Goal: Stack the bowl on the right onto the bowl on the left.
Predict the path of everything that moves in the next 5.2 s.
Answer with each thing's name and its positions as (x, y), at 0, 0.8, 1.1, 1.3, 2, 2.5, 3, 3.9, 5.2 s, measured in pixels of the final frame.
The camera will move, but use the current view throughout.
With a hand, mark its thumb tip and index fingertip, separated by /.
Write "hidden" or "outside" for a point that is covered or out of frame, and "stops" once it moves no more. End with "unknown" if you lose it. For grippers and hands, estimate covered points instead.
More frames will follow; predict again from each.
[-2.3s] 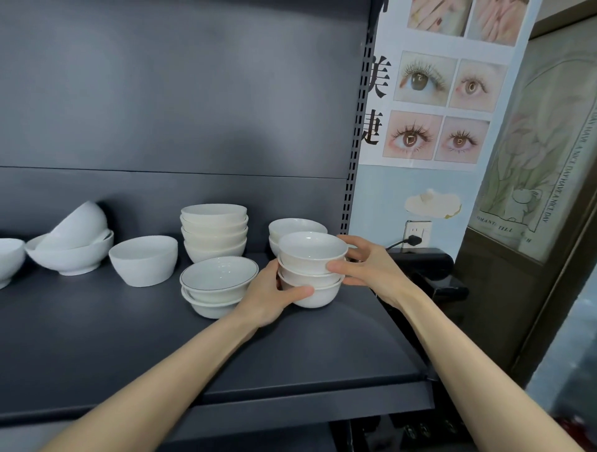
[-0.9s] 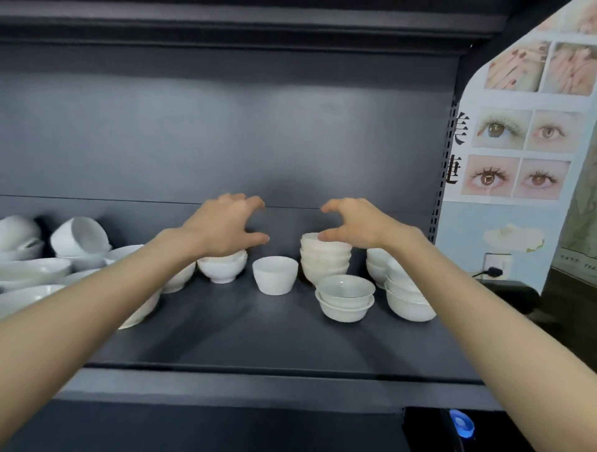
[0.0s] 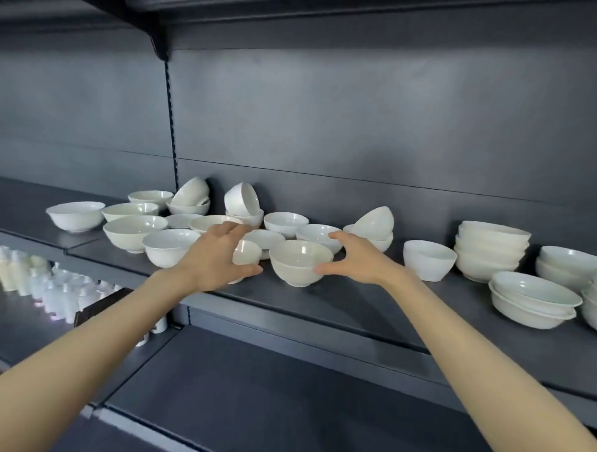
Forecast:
cream ceramic bowl: (243, 258) (227, 258) (264, 224) (291, 236) (300, 250) (303, 251) (262, 199) (211, 203) (214, 210)
cream ceramic bowl: (300, 262) (297, 262) (301, 267) (300, 274) (301, 276) (300, 276) (259, 223) (206, 221) (210, 226)
left hand: (264, 267)/(255, 224) (234, 274)/(208, 263) (268, 245)/(243, 233) (292, 259)/(272, 238) (294, 259)/(282, 252) (286, 267)/(287, 246) (244, 213)/(244, 195) (193, 214)/(198, 202) (193, 225)/(203, 207)
right hand: (313, 268)/(329, 233) (291, 274)/(302, 246) (298, 281)/(318, 244) (301, 284)/(313, 250) (301, 282)/(319, 252) (301, 283)/(320, 257) (265, 230)/(289, 204) (212, 225)/(233, 213) (219, 236)/(238, 220)

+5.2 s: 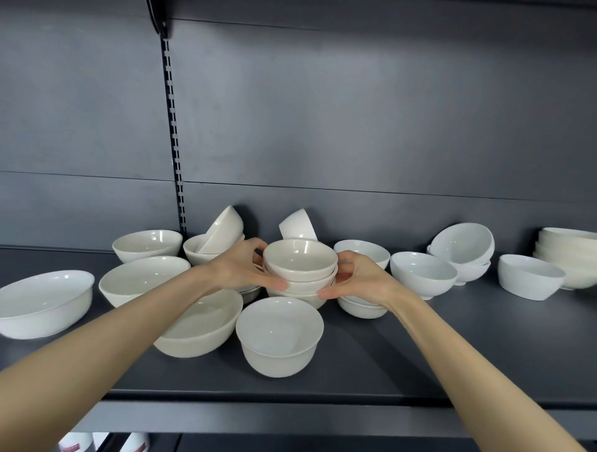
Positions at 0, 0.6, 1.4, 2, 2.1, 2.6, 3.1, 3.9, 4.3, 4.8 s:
cream ceramic bowl: (299, 259) (299, 260) (297, 232) (194, 167) (184, 164) (193, 179) (206, 196) (208, 207) stops
cream ceramic bowl: (299, 284) (299, 284) (298, 257) (195, 190) (184, 186) (192, 200) (205, 216) (207, 227) stops
cream ceramic bowl: (298, 298) (301, 297) (299, 278) (198, 213) (187, 208) (196, 218) (208, 233) (209, 241) stops
cream ceramic bowl: (222, 230) (222, 230) (222, 230) (222, 230) (222, 230) (222, 230) (222, 230) (222, 230) (222, 230) (206, 249)
left hand: (287, 290)/(276, 257) (281, 302)/(273, 259) (281, 274)/(270, 232) (169, 198)/(168, 160) (156, 193)/(159, 156) (174, 211)/(176, 176) (188, 224)/(188, 191) (185, 244)/(196, 201) (187, 249)/(196, 200) (184, 239)/(201, 199)
right hand: (321, 298)/(325, 266) (322, 301)/(325, 264) (321, 271)/(325, 237) (221, 206)/(230, 176) (210, 201)/(220, 174) (210, 209)/(222, 182) (222, 226)/(233, 202) (224, 244)/(237, 217) (221, 249)/(234, 219) (220, 252)/(231, 226)

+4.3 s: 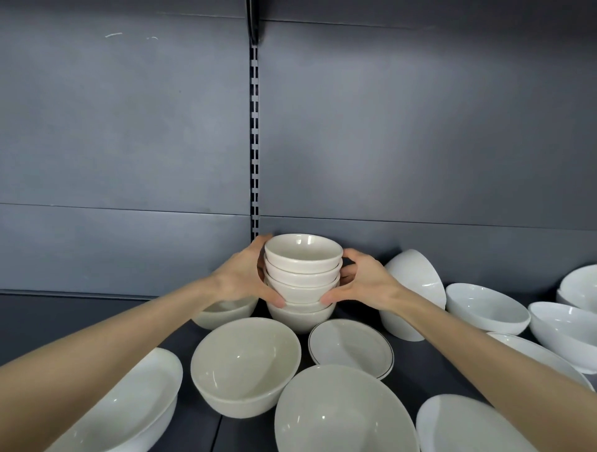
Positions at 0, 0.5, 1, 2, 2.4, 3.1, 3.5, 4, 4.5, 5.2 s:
cream ceramic bowl: (345, 414) (345, 414) (345, 414) (345, 414) (345, 414) (342, 429) (334, 305) (308, 221) (304, 239) (304, 240)
left hand: (287, 310)/(279, 239) (284, 299)/(284, 237) (299, 276)/(283, 243) (283, 282)/(271, 247) (275, 400)/(273, 338) outside/(316, 430) (320, 380)/(287, 308) (289, 245)/(275, 215) (289, 265)/(273, 236) (287, 266)/(279, 246)
right hand: (322, 306)/(327, 263) (320, 309)/(323, 272) (314, 315)/(320, 278) (344, 311)/(347, 276) (366, 376)/(369, 323) outside/(367, 392) (370, 351)/(389, 253) (319, 230)/(346, 202) (319, 244)/(342, 234) (308, 248)/(334, 250)

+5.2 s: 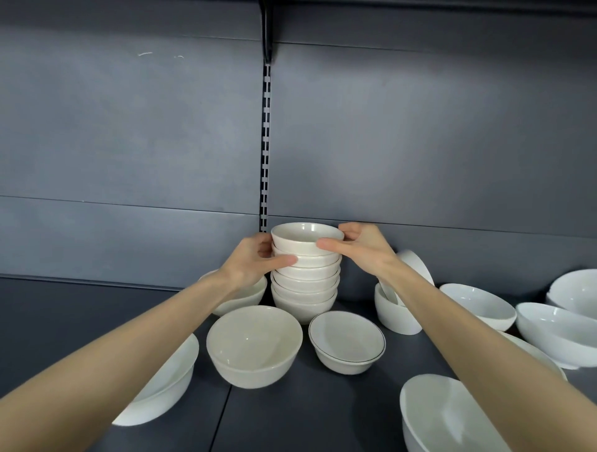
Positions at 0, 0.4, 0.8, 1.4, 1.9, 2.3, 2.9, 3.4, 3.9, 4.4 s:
cream ceramic bowl: (240, 295) (240, 295) (240, 295) (240, 295) (216, 294) (175, 279) (227, 327) (241, 330) (245, 316) (376, 283)
cream ceramic bowl: (254, 345) (254, 345) (254, 345) (254, 345) (256, 344) (253, 343) (255, 363) (245, 365) (247, 354) (369, 330)
left hand: (291, 260)/(285, 243) (293, 262)/(281, 249) (269, 261)/(262, 241) (203, 295)/(207, 277) (212, 302)/(209, 298) (173, 285)/(168, 285) (212, 335)/(211, 331) (204, 358)/(235, 299) (211, 334)/(223, 310) (343, 303)/(345, 278)
right hand: (310, 243)/(334, 247) (312, 242)/(331, 244) (321, 249)/(328, 225) (255, 335)/(280, 290) (237, 374)/(288, 311) (224, 378)/(296, 309) (260, 382)/(302, 324) (253, 384)/(280, 340) (256, 376)/(279, 337) (391, 353)/(401, 314)

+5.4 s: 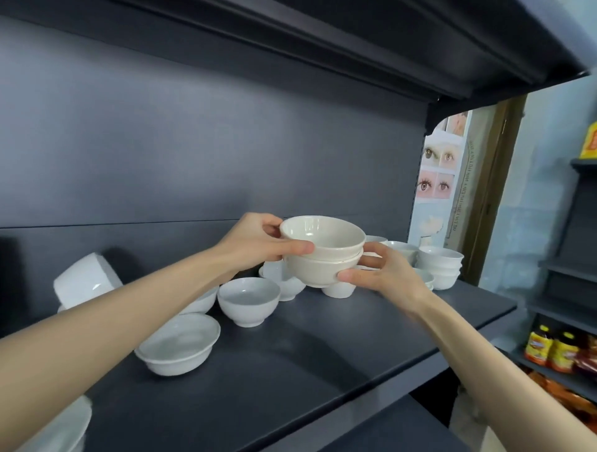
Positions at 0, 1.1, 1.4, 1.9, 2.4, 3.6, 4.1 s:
cream ceramic bowl: (323, 237) (374, 211) (371, 221) stops
cream ceramic bowl: (321, 269) (375, 228) (372, 235) stops
left hand: (317, 250)/(299, 237) (374, 215)/(366, 209) (372, 224)/(365, 219) (370, 228)/(363, 223) (370, 240)/(351, 220) (369, 238)/(348, 218) (370, 239)/(354, 230)
right hand: (335, 279)/(345, 250) (384, 231)/(380, 220) (381, 239)/(376, 230) (379, 245)/(374, 233) (380, 246)/(377, 232) (380, 248)/(376, 240) (385, 246)/(392, 244)

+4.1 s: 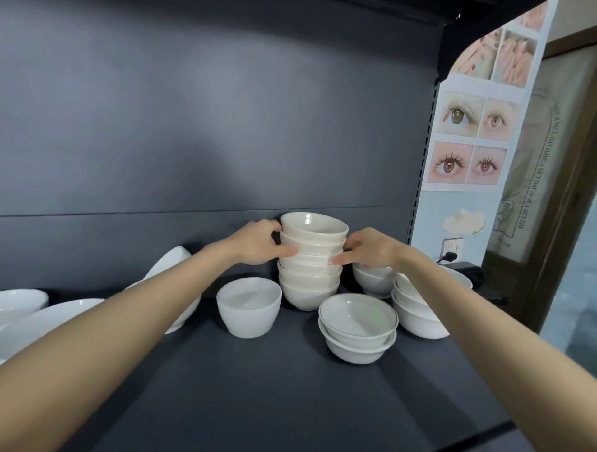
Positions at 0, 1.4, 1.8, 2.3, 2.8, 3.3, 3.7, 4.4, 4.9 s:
white footed bowl: (169, 262) (169, 262) (167, 277) (167, 285) (172, 284) (106, 255) (66, 292) (114, 294) (124, 300)
white footed bowl: (182, 315) (182, 315) (182, 315) (177, 318) (179, 317) (117, 292) (75, 329) (122, 330) (133, 332)
white footed bowl: (45, 322) (45, 322) (45, 322) (45, 322) (45, 322) (45, 322) (45, 322) (99, 361) (116, 364)
left hand: (298, 250)/(285, 233) (75, 324)/(79, 261) (118, 321)/(116, 263) (130, 324)/(128, 284) (137, 321)/(129, 282) (58, 299)/(38, 257) outside (70, 348)/(37, 290) (87, 356)/(42, 304)
right hand: (331, 260)/(345, 258) (158, 289)/(169, 248) (160, 296)/(168, 267) (164, 296)/(181, 286) (169, 314)/(196, 262) (98, 289)/(117, 247) (64, 331)/(87, 281) (111, 336)/(132, 280) (124, 337)/(141, 284)

